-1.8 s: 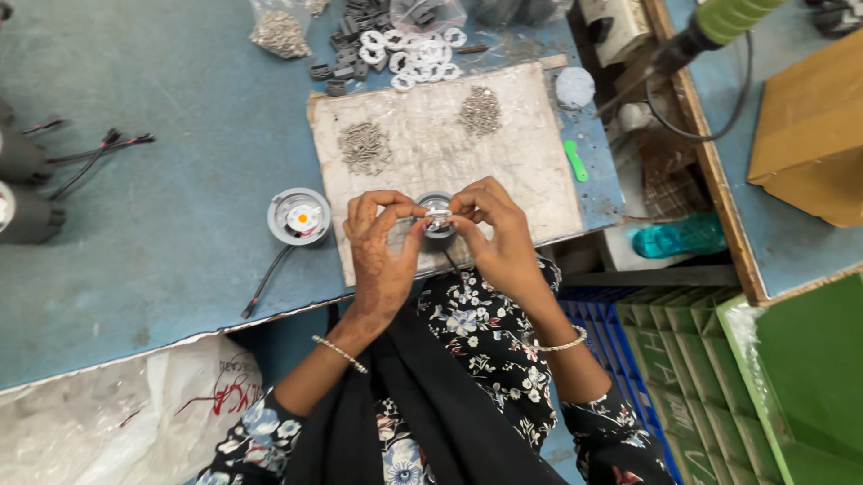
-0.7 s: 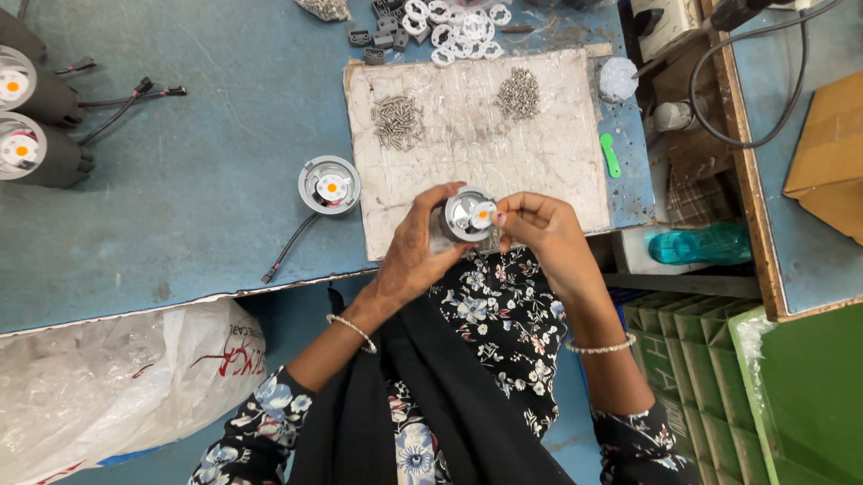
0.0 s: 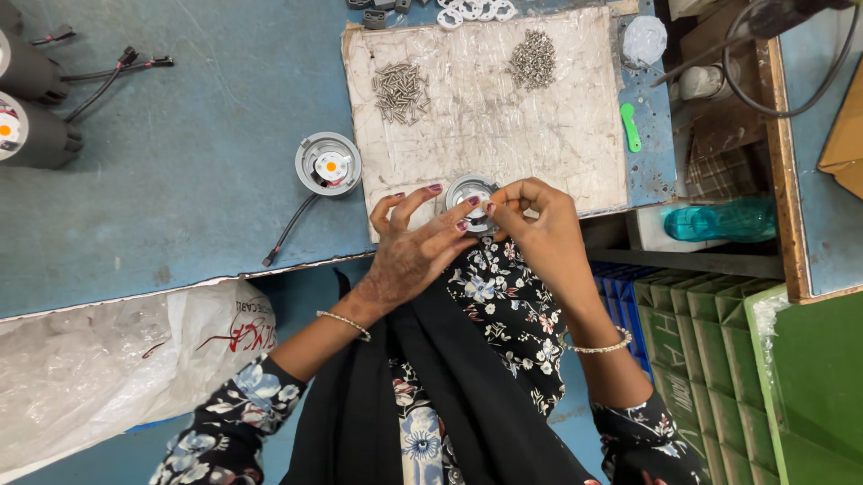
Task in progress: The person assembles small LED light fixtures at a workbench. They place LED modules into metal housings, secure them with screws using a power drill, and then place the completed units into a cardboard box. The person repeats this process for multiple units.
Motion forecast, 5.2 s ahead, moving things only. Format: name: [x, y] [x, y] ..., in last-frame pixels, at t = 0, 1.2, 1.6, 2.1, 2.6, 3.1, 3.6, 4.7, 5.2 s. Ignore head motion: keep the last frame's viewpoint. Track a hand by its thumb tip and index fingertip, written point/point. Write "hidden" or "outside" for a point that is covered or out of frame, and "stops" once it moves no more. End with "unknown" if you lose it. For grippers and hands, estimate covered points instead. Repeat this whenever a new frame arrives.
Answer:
left hand: [472, 246]/[462, 225] [471, 244]/[501, 217] [471, 238]/[496, 214] [466, 246]/[491, 211] [472, 226]/[476, 199] [472, 217]/[466, 194] [462, 227]/[471, 198] [461, 220]/[464, 199] [459, 214]/[474, 183]
right hand: [491, 208]/[492, 208] [501, 211]/[500, 206] [501, 215]/[501, 204] [460, 239]/[478, 179] [462, 241]/[481, 178] [458, 244]/[477, 179] stops

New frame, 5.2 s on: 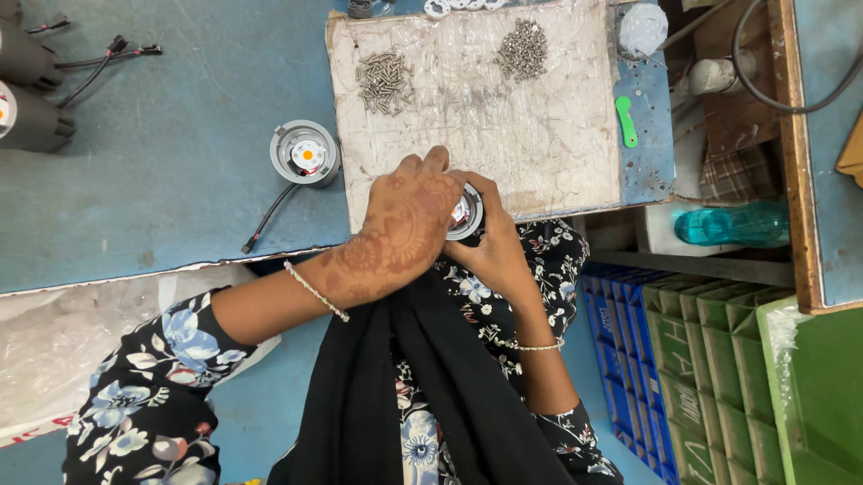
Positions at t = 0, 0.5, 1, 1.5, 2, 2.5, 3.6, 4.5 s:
grey cylindrical light housing with cable: [462, 212] [461, 213] [458, 211] [456, 209] [457, 208] [457, 206] [528, 220] [467, 206]
left hand: [441, 210]/[456, 178] [435, 220]/[454, 177] [441, 212]/[451, 184] [436, 218]/[445, 194] [442, 219]/[439, 196] [446, 215]/[440, 192] [523, 217]/[520, 198] [459, 211]/[451, 179]
right hand: [435, 240]/[458, 174] [433, 239]/[455, 176] [428, 239]/[455, 177] [426, 226]/[457, 174] [427, 221]/[456, 176] [434, 239]/[454, 172] [649, 119]/[652, 113] [641, 32]/[637, 33]

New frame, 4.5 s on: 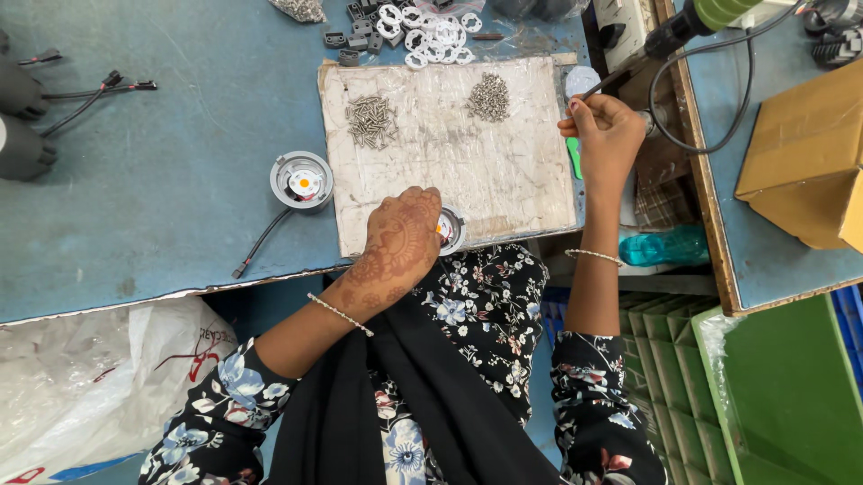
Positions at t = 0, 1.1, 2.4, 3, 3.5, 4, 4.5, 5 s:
green electric screwdriver: [708, 16] [713, 21] [706, 15] [629, 110] [624, 154] [618, 159] [604, 157] [644, 126]
small silver screw: [565, 116] [573, 112] hidden [440, 220] hidden hidden hidden hidden
left hand: [439, 235]/[432, 207] [436, 228]/[434, 203] [437, 227]/[439, 204] [431, 222]/[437, 207] stops
right hand: [576, 100]/[573, 100] [573, 105]/[587, 110] [764, 23]/outside [721, 118]/[621, 79] [729, 229]/[579, 146] [738, 215]/[572, 156] [685, 180]/[536, 158] [809, 186]/[611, 117]

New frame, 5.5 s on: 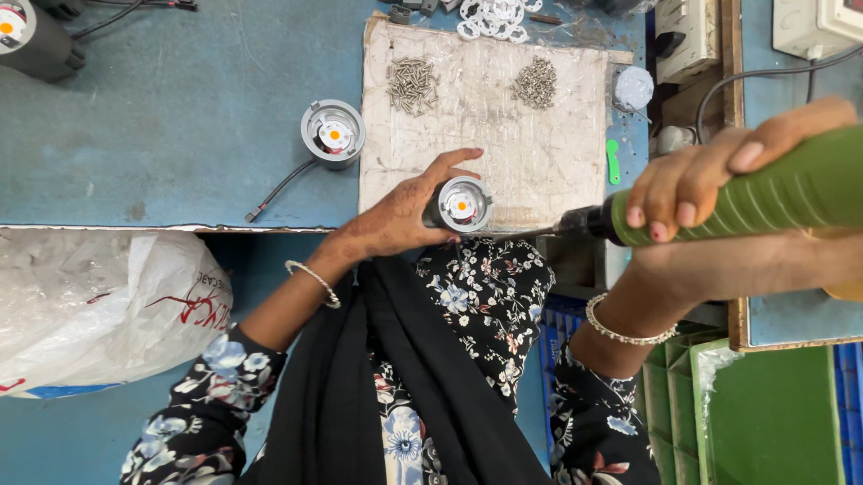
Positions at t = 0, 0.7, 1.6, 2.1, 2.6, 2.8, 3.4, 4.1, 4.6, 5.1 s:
green electric screwdriver: [748, 195] [759, 207] [767, 213] [740, 195] [721, 192] [717, 191] [725, 188] [716, 185] [719, 185] [719, 176]
small silver screw: hidden hidden hidden [498, 237] [488, 238] [491, 238] [492, 246] [493, 246] [524, 237] [509, 235]
left hand: [459, 247]/[478, 151] [501, 117]/[495, 109] [534, 86]/[532, 88] [494, 233]/[502, 204] [496, 239]/[502, 196] [489, 240]/[502, 191] [492, 245]/[507, 188] [486, 246]/[523, 200] [441, 208]/[460, 128] [452, 239]/[470, 178]
right hand: outside/[751, 163] outside/[736, 199] outside/[732, 202] outside/[813, 208] [850, 164]/[792, 201] [844, 163]/[789, 202] [842, 149]/[794, 197] [840, 149]/[792, 193] [834, 142]/[794, 183] outside/[783, 142]

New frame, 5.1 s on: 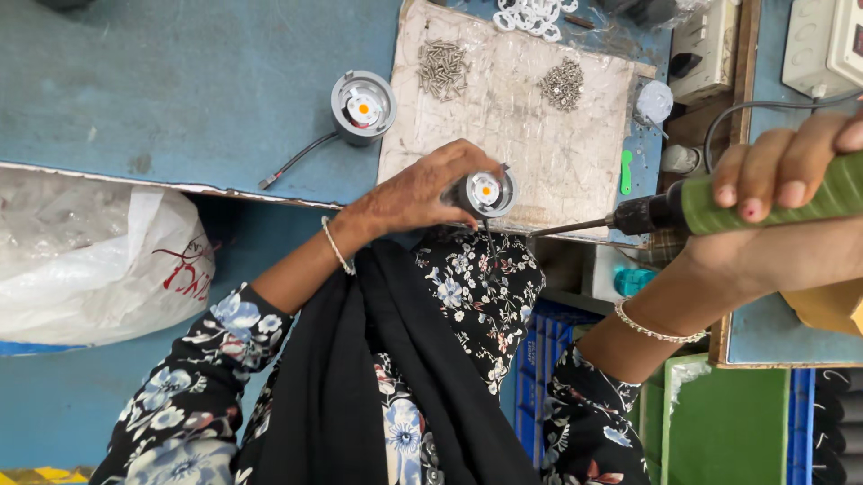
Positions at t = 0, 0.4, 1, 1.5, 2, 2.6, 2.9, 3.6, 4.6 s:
green electric screwdriver: [755, 198] [756, 184] [743, 197] [732, 195] [736, 188] [733, 185] [731, 179] [723, 172] [732, 153]
small silver screw: [533, 234] [531, 223] [515, 220] [521, 190] [519, 190] [518, 187] [517, 183] [505, 177] hidden
left hand: [474, 232]/[502, 173] [479, 228]/[496, 188] [482, 225]/[493, 193] [483, 221]/[492, 191] [481, 223]/[486, 194] stops
right hand: outside/[826, 171] outside/[821, 158] outside/[829, 167] outside/[791, 162] outside/[788, 150] outside/[785, 145] outside/[774, 141] outside/[709, 149] [818, 224]/[674, 137]

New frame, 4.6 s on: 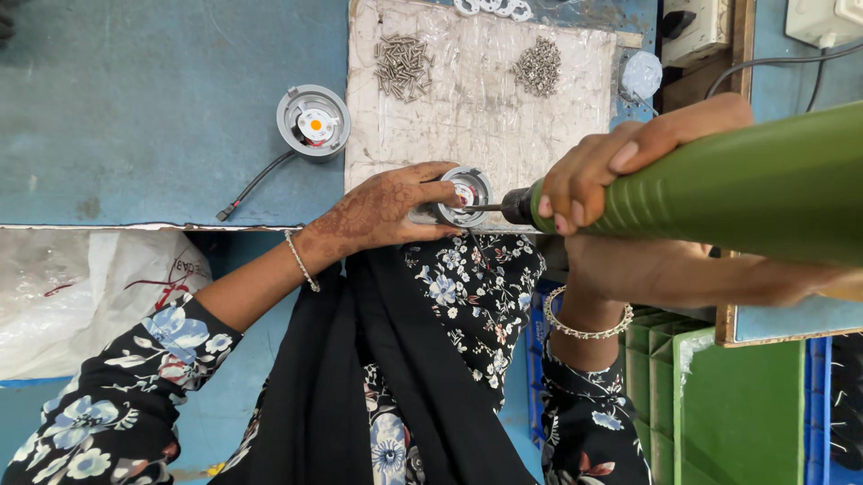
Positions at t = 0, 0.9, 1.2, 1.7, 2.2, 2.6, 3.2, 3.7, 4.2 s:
grey cylindrical light housing with cable: [461, 197] [453, 198] [451, 201] [453, 203] [451, 203] [452, 209] [456, 209] [454, 213] [454, 196]
green electric screwdriver: [715, 189] [757, 148] [741, 116] [731, 121] [717, 96] [762, 78] outside stops
left hand: [453, 238]/[456, 207] [449, 239]/[458, 186] [450, 245]/[465, 173] [449, 250]/[465, 172] [443, 247]/[465, 173] [443, 244]/[467, 175] [442, 240]/[468, 177] [449, 282]/[497, 180] [453, 242]/[477, 172]
right hand: [820, 280]/[647, 164] [670, 120]/[693, 115] [637, 96]/[646, 104] [617, 150]/[631, 131] [568, 161]/[581, 142] [853, 40]/[829, 34] [455, 240]/[489, 188] [490, 212]/[452, 215] [490, 219]/[484, 222]

